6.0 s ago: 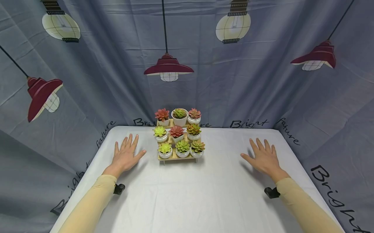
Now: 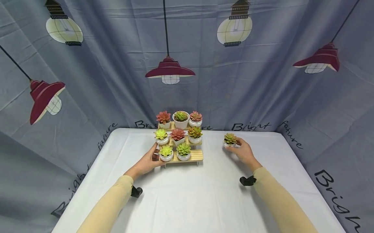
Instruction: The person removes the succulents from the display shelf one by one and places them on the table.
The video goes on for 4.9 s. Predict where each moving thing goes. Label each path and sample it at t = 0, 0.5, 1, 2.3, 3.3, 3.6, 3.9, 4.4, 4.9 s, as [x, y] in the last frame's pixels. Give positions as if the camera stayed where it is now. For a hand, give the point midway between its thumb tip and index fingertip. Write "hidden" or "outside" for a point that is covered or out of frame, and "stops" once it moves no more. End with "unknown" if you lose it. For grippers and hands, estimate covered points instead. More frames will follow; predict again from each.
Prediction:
right hand: [235, 142] [234, 142] [233, 143] [233, 143] [236, 135] [224, 140] [209, 148] [197, 154] [192, 155]

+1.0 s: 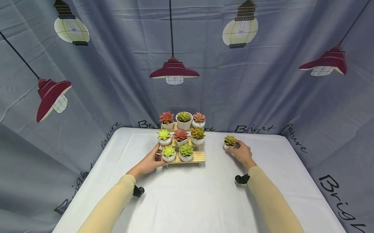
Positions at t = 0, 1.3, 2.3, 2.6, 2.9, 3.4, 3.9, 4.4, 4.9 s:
right hand: [236, 144] [236, 145] [239, 137] [227, 142] [212, 150] [200, 155] [194, 156] [192, 155] [191, 155]

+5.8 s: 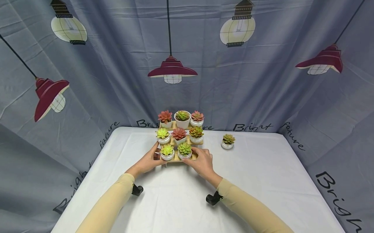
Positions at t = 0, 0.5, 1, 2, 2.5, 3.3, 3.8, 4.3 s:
potted green succulent: [185, 151] [185, 151] [189, 153] [230, 141] [247, 138] [251, 141] [249, 143] [248, 143]
right hand: [189, 154] [189, 154] [194, 156] [236, 143] [253, 141] [258, 143] [256, 146] [255, 146]

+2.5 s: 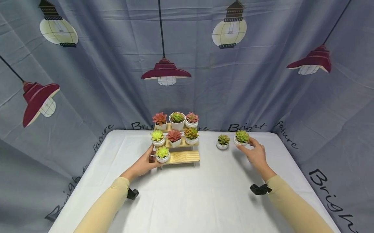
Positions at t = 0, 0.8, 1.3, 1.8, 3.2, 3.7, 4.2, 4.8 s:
right hand: [247, 141] [252, 143] [251, 146] [250, 146] [261, 143] [249, 138] [225, 143] [194, 154]

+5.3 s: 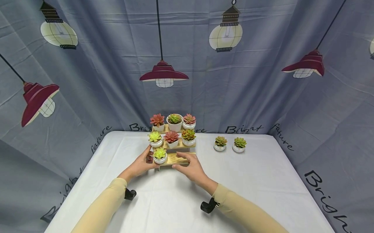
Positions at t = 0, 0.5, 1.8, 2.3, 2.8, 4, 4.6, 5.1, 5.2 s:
potted lime-yellow succulent: [160, 155] [160, 155] [160, 155] [160, 155] [160, 155] [168, 161] [189, 159] [218, 150] [222, 149]
right hand: [178, 159] [170, 160] [165, 158] [164, 157] [164, 157] [172, 163] [194, 160] [223, 153] [227, 152]

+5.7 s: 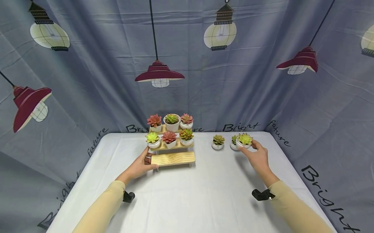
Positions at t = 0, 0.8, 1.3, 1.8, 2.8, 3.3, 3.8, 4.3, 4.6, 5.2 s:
potted lime-yellow succulent: [244, 140] [257, 140] [258, 142] [256, 143] stops
right hand: [250, 144] [263, 142] [264, 145] [262, 146] [262, 146] [262, 147] [262, 147] [264, 146] [268, 142] [250, 135]

